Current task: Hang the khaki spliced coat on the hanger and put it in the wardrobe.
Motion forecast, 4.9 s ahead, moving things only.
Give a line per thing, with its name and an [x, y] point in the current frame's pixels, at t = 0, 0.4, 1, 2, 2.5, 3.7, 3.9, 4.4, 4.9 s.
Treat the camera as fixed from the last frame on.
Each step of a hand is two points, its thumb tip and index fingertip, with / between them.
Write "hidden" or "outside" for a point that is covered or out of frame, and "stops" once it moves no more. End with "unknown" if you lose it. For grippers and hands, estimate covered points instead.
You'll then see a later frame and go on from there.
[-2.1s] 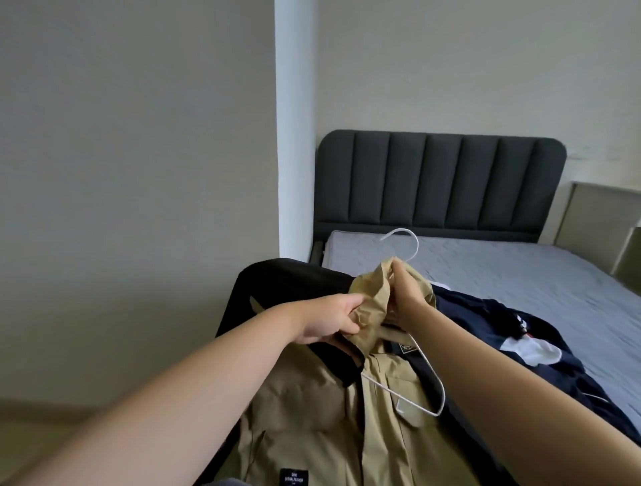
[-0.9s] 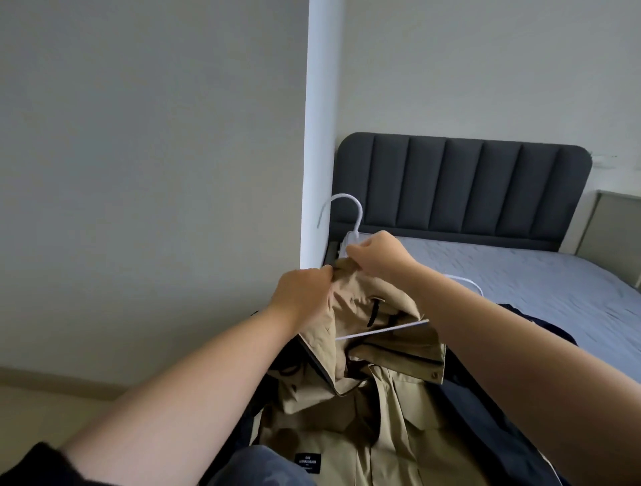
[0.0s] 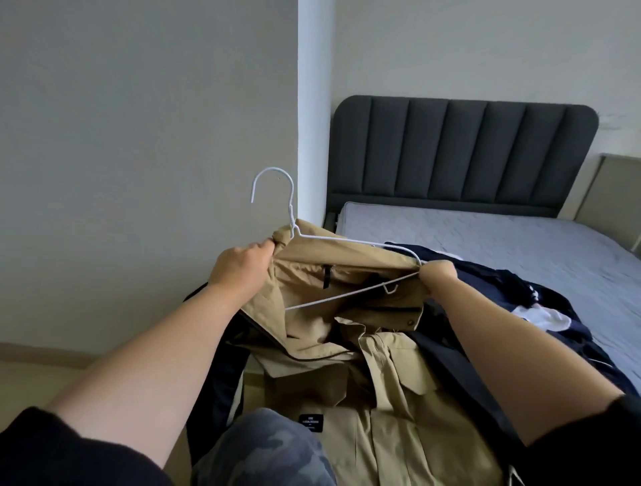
khaki and black coat: [356, 386] [350, 376] [336, 348] [10, 198] outside [62, 299] [56, 297] [70, 305] [88, 316]
white wire hanger: [306, 259] [298, 256] [306, 239] outside outside [65, 150] [67, 142] [94, 153] [96, 168]
left hand: [251, 268]/[253, 262] [245, 270]/[252, 257] [271, 239]/[275, 243] outside outside outside outside outside [19, 162]/outside
right hand: [427, 269]/[425, 264] [379, 262]/[369, 260] [333, 218]/[340, 237] outside outside [70, 129]/[66, 151] [72, 116]/[83, 142] [105, 133]/[91, 148] [97, 144]/[95, 159]

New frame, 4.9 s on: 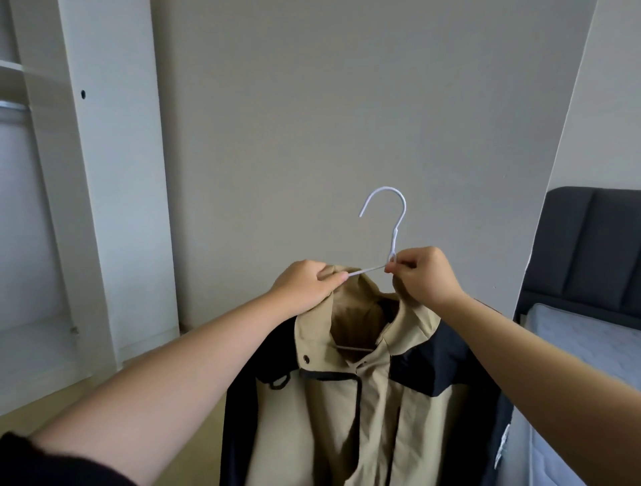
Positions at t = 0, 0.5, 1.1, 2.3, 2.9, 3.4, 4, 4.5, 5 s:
khaki and black coat: [361, 401] [360, 418] [365, 425] [345, 403] [344, 403] [352, 424] [360, 430] [360, 431] [352, 416]
white wire hanger: [386, 281] [399, 311] [408, 319] [372, 294] [371, 290] [392, 318] [408, 332] [401, 321] [392, 305]
left hand: [343, 271]/[320, 289] [333, 256]/[322, 295] [354, 270]/[337, 308] [310, 259]/[297, 286] [304, 264]/[292, 288] [329, 273]/[311, 293] [344, 268]/[324, 291] [333, 262]/[316, 289] [326, 263]/[314, 288]
right hand: [388, 262]/[384, 273] [363, 282]/[369, 312] [366, 267]/[381, 270] [389, 261]/[392, 290] [425, 294]/[417, 294] [408, 273]/[401, 299] [380, 286]/[370, 294] [397, 279]/[391, 303] [398, 292]/[413, 309]

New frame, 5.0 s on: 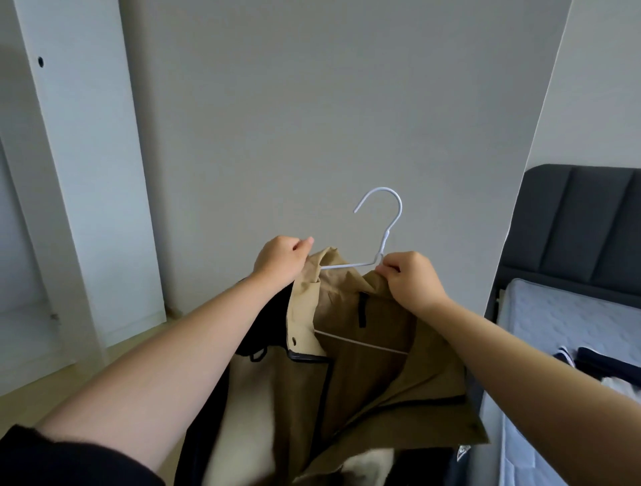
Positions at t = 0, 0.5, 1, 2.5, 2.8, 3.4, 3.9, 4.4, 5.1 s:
khaki and black coat: [335, 386] [347, 391] [355, 389] [349, 394] [343, 392] [380, 377] [503, 300] outside outside
white wire hanger: [375, 279] [375, 279] [386, 275] [370, 268] [362, 264] [393, 252] [585, 94] outside outside
left hand: [309, 239]/[297, 265] [327, 253]/[315, 264] [310, 254]/[318, 257] [307, 258]/[312, 260] [299, 257]/[302, 263] [309, 276]/[304, 277] [421, 113]/[420, 119] [576, 189]/[570, 197] [566, 449]/[565, 439]
right hand: [381, 266]/[395, 282] [385, 262]/[389, 277] [401, 259]/[406, 279] [437, 270]/[429, 277] [419, 254]/[404, 271] [458, 258]/[452, 264] outside outside outside

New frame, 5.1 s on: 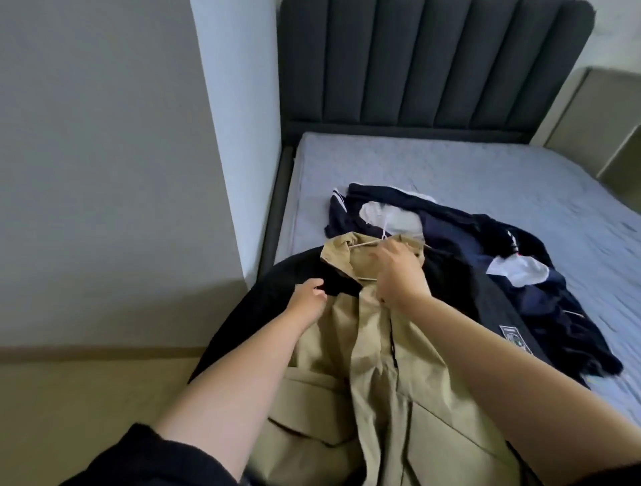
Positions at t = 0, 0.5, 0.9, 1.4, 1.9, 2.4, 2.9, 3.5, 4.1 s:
khaki and black coat: [371, 361] [372, 366] [379, 370] [378, 373] [375, 379] stops
left hand: [319, 292]/[322, 280] [334, 346]/[339, 339] [358, 368]/[350, 355] [364, 415]/[370, 414] [362, 381]/[363, 389] [363, 369]/[365, 377] [389, 406]/[377, 415] [383, 419]/[374, 416] [383, 375]/[382, 383]
right hand: [385, 269]/[371, 258] [382, 326]/[392, 347] [404, 371]/[387, 366] [390, 389]/[362, 380] [393, 404]/[384, 413] [371, 394]/[375, 398] [382, 372]/[379, 378] [387, 353]/[380, 361] [362, 341]/[355, 347]

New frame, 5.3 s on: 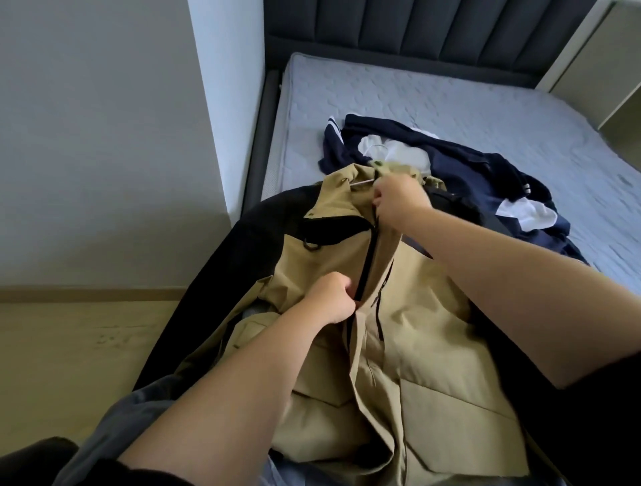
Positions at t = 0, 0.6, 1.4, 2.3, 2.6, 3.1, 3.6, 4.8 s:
khaki and black coat: [371, 316] [376, 303] [372, 322] [385, 325] [373, 324] [376, 324] [317, 306] hidden
white wire hanger: [371, 183] [371, 183] [371, 183] [371, 183] [371, 183] [374, 168] [276, 9] hidden
left hand: [348, 297]/[353, 294] [386, 229]/[369, 242] [377, 237]/[362, 237] [378, 224]/[375, 230] [357, 255]/[375, 252] [325, 200]/[324, 160] outside unknown
right hand: [385, 200]/[377, 206] [396, 174]/[388, 182] [397, 137]/[388, 146] [380, 216]/[377, 227] [411, 170]/[418, 137] [384, 67]/[374, 88] unknown

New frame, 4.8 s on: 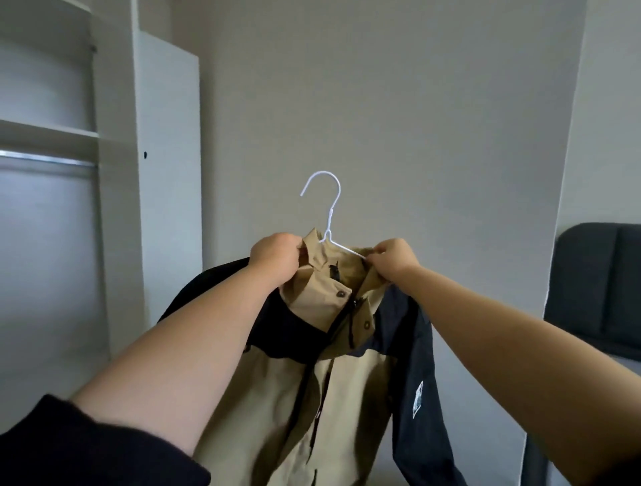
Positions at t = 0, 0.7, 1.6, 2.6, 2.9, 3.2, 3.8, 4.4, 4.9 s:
khaki and black coat: [325, 371] [322, 384] [309, 382] [319, 399] [318, 397] [321, 419] [319, 424] [327, 391] [306, 308]
white wire hanger: [327, 253] [304, 268] [306, 267] [327, 280] [331, 287] [347, 308] [335, 311] [331, 306] [308, 266]
left hand: [288, 244]/[294, 255] [278, 267]/[279, 278] [254, 261]/[269, 272] [252, 272]/[248, 289] [256, 257]/[254, 285] [278, 254]/[278, 282] [262, 288]/[257, 307] [281, 293]/[277, 309] [269, 257]/[268, 268]
right hand: [373, 261]/[371, 269] [357, 270]/[369, 286] [342, 261]/[344, 274] [354, 274]/[369, 294] [362, 266]/[367, 298] [326, 319]/[326, 342] [361, 294]/[371, 324] [350, 308]/[358, 319] [322, 276]/[331, 279]

